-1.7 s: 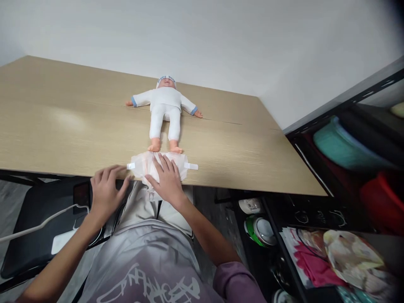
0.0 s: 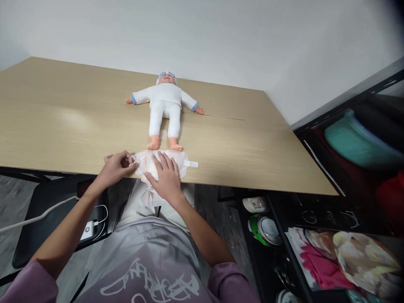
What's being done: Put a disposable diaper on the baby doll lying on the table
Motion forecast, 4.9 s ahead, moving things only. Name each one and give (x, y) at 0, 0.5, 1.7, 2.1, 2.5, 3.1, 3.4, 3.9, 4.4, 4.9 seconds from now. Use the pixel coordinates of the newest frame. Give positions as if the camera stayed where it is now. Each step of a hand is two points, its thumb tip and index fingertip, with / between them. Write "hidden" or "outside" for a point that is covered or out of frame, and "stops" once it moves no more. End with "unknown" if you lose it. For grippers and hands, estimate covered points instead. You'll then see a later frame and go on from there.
baby doll in white outfit: (166, 101) (166, 101) (166, 101) (166, 101) (166, 101) (166, 101) (166, 101) (165, 100) (163, 90) (164, 84)
white disposable diaper: (160, 173) (160, 172) (162, 176) (162, 175) (160, 175) (160, 173) (160, 175) (161, 177) (163, 150) (163, 135)
left hand: (139, 163)/(130, 163) (137, 160)/(132, 157) (138, 163)/(138, 158) (138, 165)/(138, 159) (130, 160)/(129, 160) (129, 154)/(133, 144) (153, 145)/(176, 138) (172, 138)/(181, 135) (181, 90)/(183, 81) (178, 94)/(181, 84)
right hand: (144, 173)/(152, 155) (144, 173)/(152, 156) (139, 162)/(141, 162) (144, 160)/(146, 162) (143, 159)/(144, 152) (151, 172)/(153, 156) (152, 172)/(153, 156) (152, 167)/(153, 150) (153, 130)/(155, 119) (159, 113)/(159, 114)

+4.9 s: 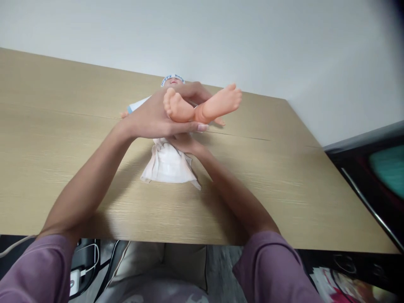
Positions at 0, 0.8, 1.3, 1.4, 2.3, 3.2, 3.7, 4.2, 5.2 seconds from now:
baby doll in white outfit: (180, 108) (174, 124) (173, 125) (173, 125) (174, 136) stops
white disposable diaper: (169, 160) (170, 164) (170, 164) (170, 164) (173, 145) (175, 146) (175, 146) (177, 149) (175, 151)
left hand: (207, 132)/(211, 113) (151, 176)/(158, 167) (138, 170)/(158, 169) (139, 170)/(158, 168) (158, 137)/(156, 137) (162, 125)/(159, 137) (166, 115)/(163, 115) (195, 142)/(200, 132) (195, 151)/(195, 133)
right hand: (165, 134)/(164, 132) (199, 170)/(185, 164) (203, 165)/(187, 165) (200, 168)/(186, 164) (198, 148)/(192, 150) (193, 131)/(191, 138) (207, 148)/(209, 146) (199, 150)/(206, 152) (196, 135)/(198, 142)

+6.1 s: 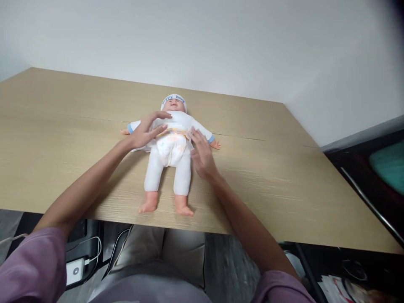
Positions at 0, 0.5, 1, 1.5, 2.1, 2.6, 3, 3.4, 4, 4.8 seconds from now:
white disposable diaper: (171, 146) (165, 150) (166, 151) (165, 153) (167, 149) (167, 150) (171, 151) (170, 151) (170, 151) (169, 155)
left hand: (166, 126)/(169, 119) (146, 148)/(139, 147) (141, 141)/(134, 147) (162, 128)/(157, 139) (160, 132)/(155, 134) (157, 142)/(156, 144) (168, 164)/(159, 162) (167, 164)/(156, 167) (165, 164)/(156, 163) (164, 157)/(166, 155)
right hand: (192, 150)/(187, 132) (160, 136)/(159, 126) (156, 130)/(150, 124) (155, 138)/(162, 138) (163, 130)/(168, 132) (177, 150)/(177, 151) (176, 170)/(175, 169) (172, 167)/(172, 165) (169, 173)/(172, 166) (172, 162)/(179, 169)

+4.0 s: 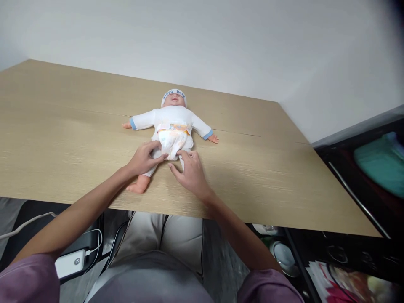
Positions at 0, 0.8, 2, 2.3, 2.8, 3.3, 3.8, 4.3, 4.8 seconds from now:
baby doll in white outfit: (173, 126) (173, 126) (173, 126) (173, 126) (172, 128) (183, 151) (170, 300) (162, 268) (168, 275)
white disposable diaper: (173, 141) (174, 141) (172, 140) (170, 140) hidden hidden hidden hidden outside
left hand: (167, 155)/(159, 155) (167, 147)/(167, 147) (165, 144)/(162, 147) (161, 147)/(162, 148) (151, 125)/(143, 114) (154, 149)/(142, 140) outside/(124, 290) (133, 297)/(126, 264) (191, 282)/(188, 270)
right hand: (170, 164)/(173, 157) (174, 153)/(180, 160) (181, 149)/(186, 157) (183, 158)/(185, 154) (197, 132)/(205, 121) (205, 134)/(201, 126) (205, 264)/(187, 246) (185, 245)/(183, 235) (192, 247)/(190, 251)

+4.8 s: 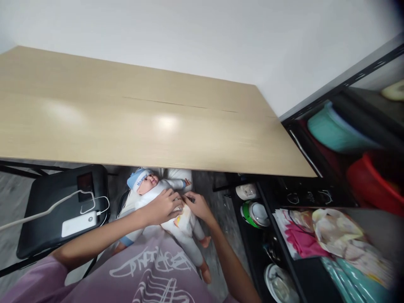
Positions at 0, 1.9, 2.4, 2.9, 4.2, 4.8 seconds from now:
baby doll in white outfit: (165, 210) (160, 212) (154, 214) (155, 214) (143, 226) (170, 193)
white disposable diaper: (181, 220) hidden hidden (182, 193) (177, 180) (177, 180)
left hand: (183, 213)/(180, 208) (187, 214)/(187, 204) (176, 219)/(180, 207) (181, 232)/(182, 220) (110, 225)/(114, 215) (136, 186)/(132, 170)

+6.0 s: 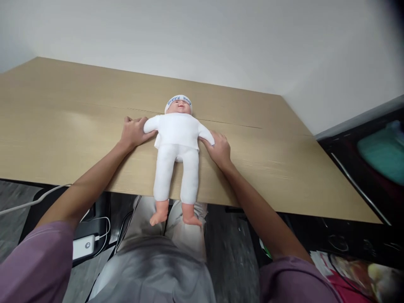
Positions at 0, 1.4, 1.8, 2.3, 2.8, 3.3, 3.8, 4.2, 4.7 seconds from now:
baby doll in white outfit: (177, 141) (178, 108) stops
white disposable diaper: (189, 229) (189, 229) (189, 229) (192, 227) (201, 275) (170, 210) (173, 217) (172, 203) (173, 194)
left hand: (156, 132)/(148, 126) (148, 118)/(134, 103) (166, 193)/(166, 181) unknown
right hand: (201, 137)/(205, 133) (205, 130)/(215, 114) (211, 198)/(210, 190) (202, 221)/(200, 222) outside/(212, 265) (179, 210)/(181, 204) (173, 199)/(174, 185) (159, 193)/(165, 171) (160, 192)/(163, 172)

